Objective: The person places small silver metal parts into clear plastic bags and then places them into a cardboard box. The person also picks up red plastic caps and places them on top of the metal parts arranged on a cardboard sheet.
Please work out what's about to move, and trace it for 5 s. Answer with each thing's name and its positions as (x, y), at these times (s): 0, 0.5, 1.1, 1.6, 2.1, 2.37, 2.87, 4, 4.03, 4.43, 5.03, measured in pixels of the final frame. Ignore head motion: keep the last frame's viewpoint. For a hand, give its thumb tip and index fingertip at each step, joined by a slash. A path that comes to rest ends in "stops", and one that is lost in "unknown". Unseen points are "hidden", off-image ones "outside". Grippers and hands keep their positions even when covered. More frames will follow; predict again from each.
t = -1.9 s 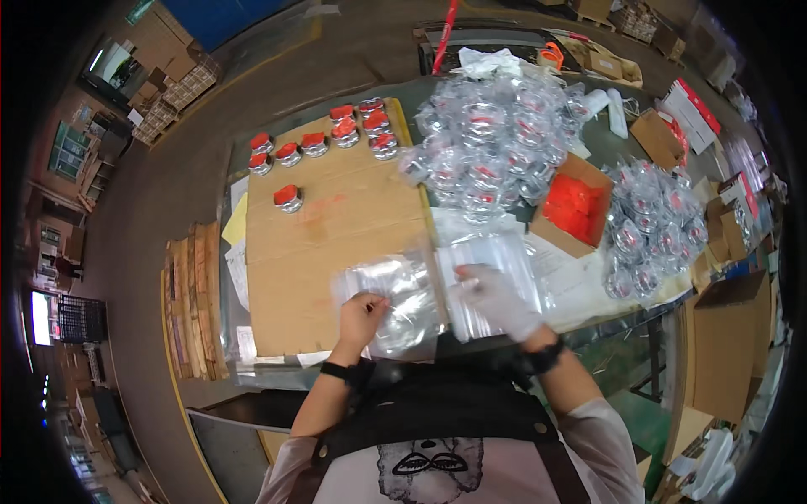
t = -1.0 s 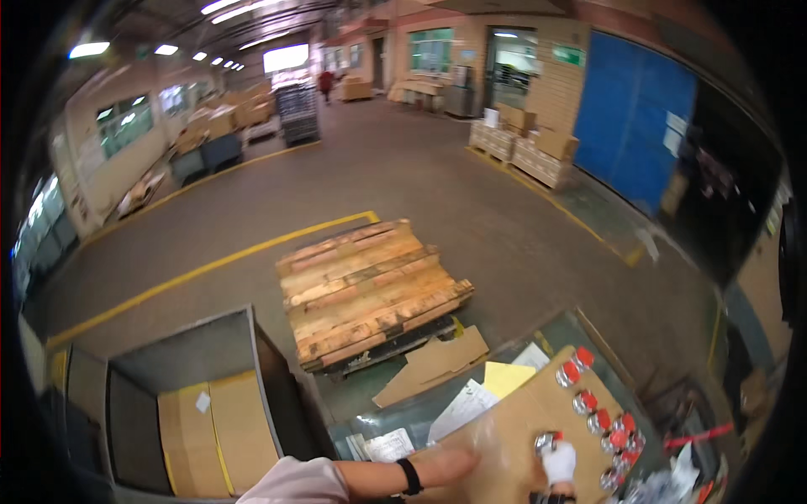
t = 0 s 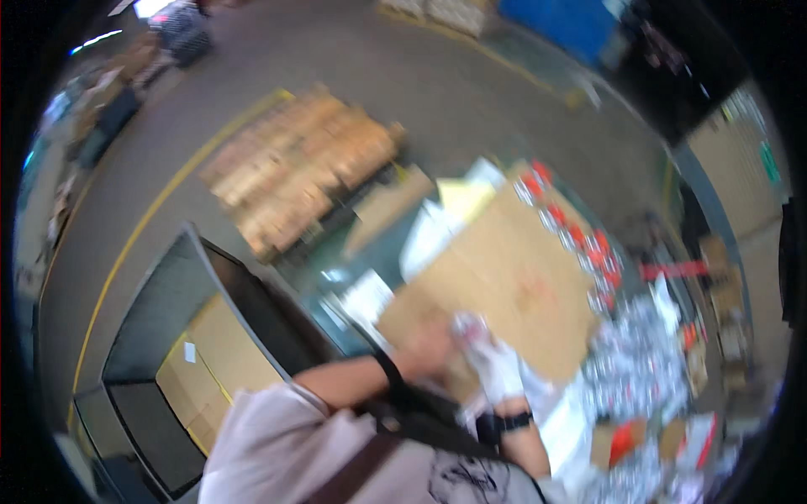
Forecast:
silver piston with red paper: (469, 329) (463, 320) (620, 488) hidden hidden hidden hidden hidden hidden hidden hidden
silver piston with red paper: (603, 300) (603, 300) (603, 300) (603, 300) (603, 300) (606, 295) (474, 337) (460, 351) (460, 351) (481, 367) (653, 486)
clear plastic bag: (464, 333) (458, 320) (618, 487) hidden hidden hidden hidden hidden hidden hidden hidden
clear plastic bag: hidden hidden (520, 396) (523, 397) (472, 296) (442, 251) (458, 327) (458, 350) (458, 350) (473, 360) (652, 486)
left hand: (466, 345)/(470, 336) (447, 344)/(449, 324) (509, 404)/(508, 399) (509, 401)/(504, 397) (444, 277)/(446, 277) (416, 272)/(421, 273) (468, 322)/(469, 322) (446, 364)/(448, 354) (444, 364)/(447, 354) (449, 323)/(454, 309) (502, 400)/(498, 387)
right hand: (479, 343)/(478, 331) (462, 324)/(460, 325) (621, 488)/(621, 484) (544, 426)/(548, 416) (565, 305)/(561, 316) (589, 303)/(590, 300) (469, 349)/(487, 338) (465, 364)/(467, 349) (463, 362)/(465, 349) (484, 374)/(481, 367) (642, 482)/(647, 481)

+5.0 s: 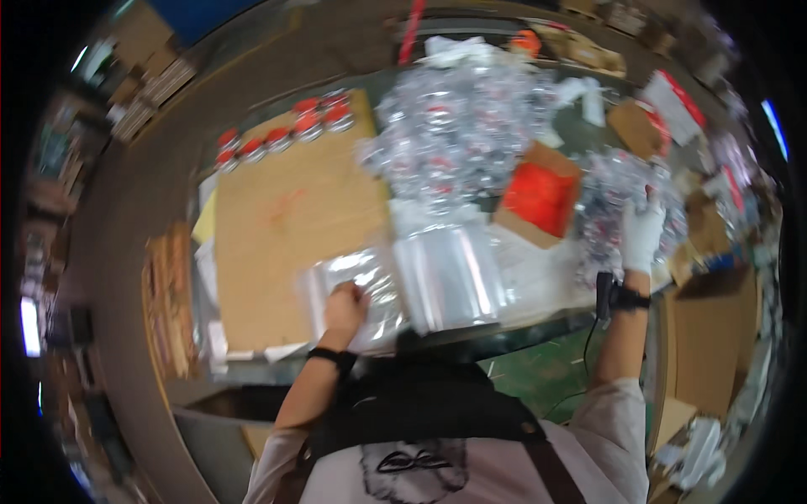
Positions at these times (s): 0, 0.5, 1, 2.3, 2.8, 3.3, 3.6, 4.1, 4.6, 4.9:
silver piston with red paper: (308, 127) (308, 127) (321, 128) (260, 302) (265, 309) (489, 227) (664, 188) hidden hidden hidden
silver piston with red paper: (338, 117) (338, 117) (338, 117) (338, 117) (338, 117) (338, 117) (338, 117) (338, 117) (338, 117) (354, 123)
clear plastic bag: (349, 292) (289, 279) (181, 286) (274, 298) (273, 310) (483, 228) (662, 188) hidden hidden hidden
clear plastic bag: hidden hidden hidden hidden hidden (350, 297) (357, 287) (348, 275) (225, 253) (192, 247)
left hand: (369, 298)/(356, 291) (287, 303)/(286, 286) (170, 299)/(171, 296) (278, 309)/(275, 297) (274, 322)/(268, 312) (287, 286)/(294, 278) (364, 298)/(351, 293) (362, 295)/(358, 293) (214, 283)/(216, 278) (185, 276)/(185, 269)
right hand: (627, 205)/(635, 196) (279, 293)/(288, 288) (329, 130)/(333, 130) (276, 301)/(279, 288) (273, 316)/(272, 311) (489, 250)/(484, 234) (649, 187)/(654, 188) (388, 284)/(394, 270) (259, 228)/(269, 228) (355, 123)/(360, 121)

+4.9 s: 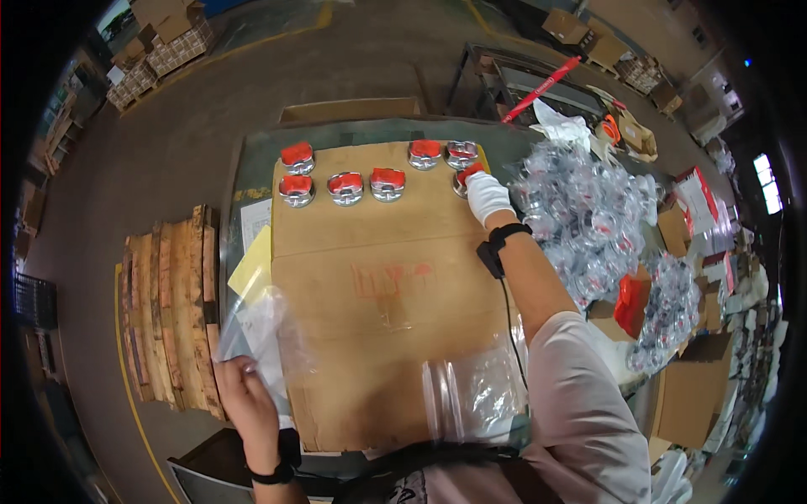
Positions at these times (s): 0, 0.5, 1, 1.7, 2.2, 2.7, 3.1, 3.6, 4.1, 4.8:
silver piston with red paper: (468, 181) (376, 368) (371, 415) (365, 394) (587, 369) (703, 305) hidden hidden hidden hidden
silver piston with red paper: (387, 184) (387, 184) (387, 184) (387, 184) (387, 184) (387, 184) (387, 184) (387, 184) (388, 181) (362, 372)
clear plastic bag: (265, 333) (369, 354) (366, 420) (365, 396) (586, 371) (702, 304) hidden hidden hidden hidden
clear plastic bag: hidden hidden hidden hidden (488, 389) (456, 376) (475, 389) (482, 400) (280, 388) (349, 375)
left hand: (248, 370)/(250, 360) (360, 364)/(363, 358) (334, 410)/(346, 403) (381, 410)/(368, 401) (461, 415)/(451, 405) (464, 382)/(456, 385) (465, 396)/(461, 392) (453, 415)/(449, 405) (277, 428)/(273, 425) (346, 374)/(349, 367)
right hand: (472, 183)/(474, 181) (388, 383)/(399, 369) (389, 422)/(387, 402) (373, 391)/(372, 386) (592, 384)/(586, 382) (704, 309)/(703, 308) (702, 293)/(700, 290) (491, 388)/(485, 382) (387, 200)/(388, 194) (373, 386)/(370, 367)

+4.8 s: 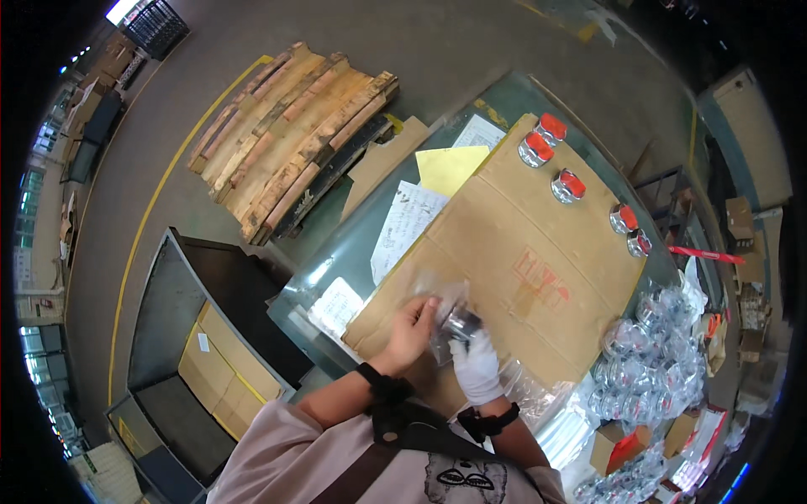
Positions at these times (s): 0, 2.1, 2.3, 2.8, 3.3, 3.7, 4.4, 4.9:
silver piston with red paper: (460, 323) outside (623, 500) hidden hidden hidden hidden hidden
silver piston with red paper: (567, 186) (567, 186) (567, 186) (567, 186) (567, 186) (567, 186) (526, 262) (478, 322)
clear plastic bag: (445, 315) (642, 503) (622, 499) hidden hidden hidden hidden hidden
clear plastic bag: (530, 393) (510, 388) (499, 378) (507, 397) (512, 398) (482, 354) (481, 288) (477, 331)
left hand: (441, 311)/(448, 308) (511, 405)/(511, 391) (498, 400)/(499, 384) (508, 411)/(508, 401) (514, 413)/(510, 406) (461, 364)/(468, 347) (478, 334)/(473, 327) (496, 385)/(511, 369)
right hand: (455, 340)/(467, 324) outside (623, 502)/(622, 501) (587, 495)/(584, 495) (555, 456)/(565, 436) (491, 359)/(489, 366) (522, 262)/(523, 255) (460, 343)/(471, 324)

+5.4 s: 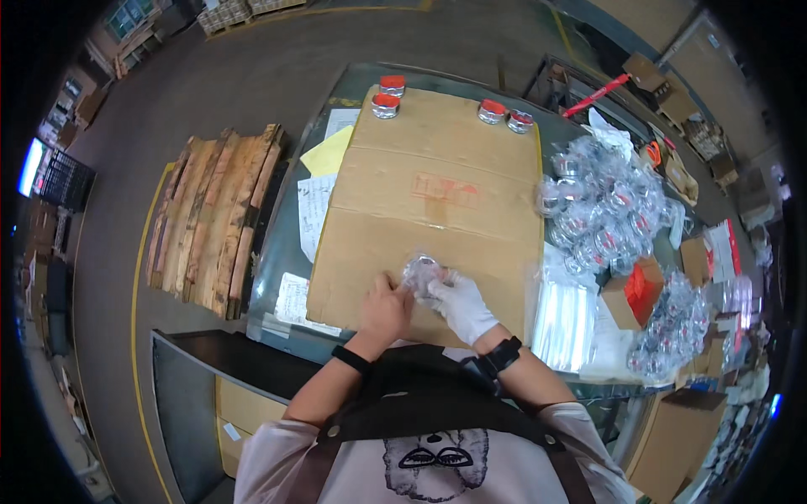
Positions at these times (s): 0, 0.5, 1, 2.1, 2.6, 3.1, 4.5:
silver piston with red paper: (424, 276) (411, 264) (629, 341) hidden hidden hidden hidden
silver piston with red paper: (521, 121) (521, 121) (521, 121) (521, 121) (521, 121) (514, 125) (457, 271)
clear plastic bag: (422, 278) (409, 266) (628, 341) hidden hidden hidden hidden
clear plastic bag: hidden hidden hidden (574, 321) (523, 268) (362, 222) (462, 271)
left hand: (414, 297)/(405, 292) (407, 284)/(401, 272) (446, 312)/(431, 295) (569, 333)/(561, 332) (494, 304)/(492, 295) (338, 248)/(342, 235) (493, 303)/(493, 289)
right hand: (432, 290)/(434, 266) (409, 270)/(410, 269) (630, 354)/(626, 340) (599, 331)/(595, 323) (504, 281)/(510, 291) (517, 122)/(517, 126) (461, 276)/(459, 273)

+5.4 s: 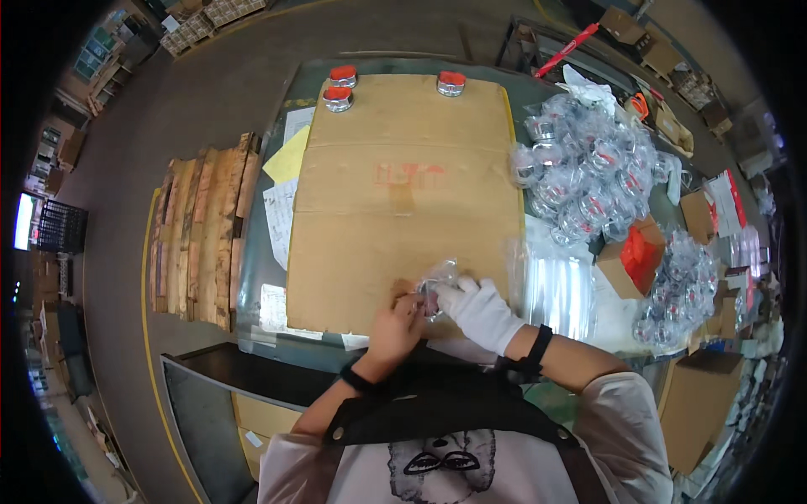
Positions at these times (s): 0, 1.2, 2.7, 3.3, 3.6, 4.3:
silver piston with red paper: (432, 296) (471, 318) hidden hidden hidden hidden
silver piston with red paper: (450, 83) (450, 83) (450, 83) (450, 83) (450, 83) (403, 258)
clear plastic bag: (436, 290) (471, 317) hidden hidden hidden hidden
clear plastic bag: hidden hidden (487, 261) (365, 162) (312, 166) (397, 251)
left hand: (427, 312)/(424, 299) (361, 290)/(351, 275) (426, 274)/(428, 267) (355, 191)/(359, 189) (281, 194)/(289, 192) (382, 250)/(392, 250)
right hand: (448, 305)/(441, 291) (479, 323)/(476, 322) (463, 233)/(465, 257) (391, 157)/(390, 175) (422, 98)/(424, 111) (405, 278)/(409, 255)

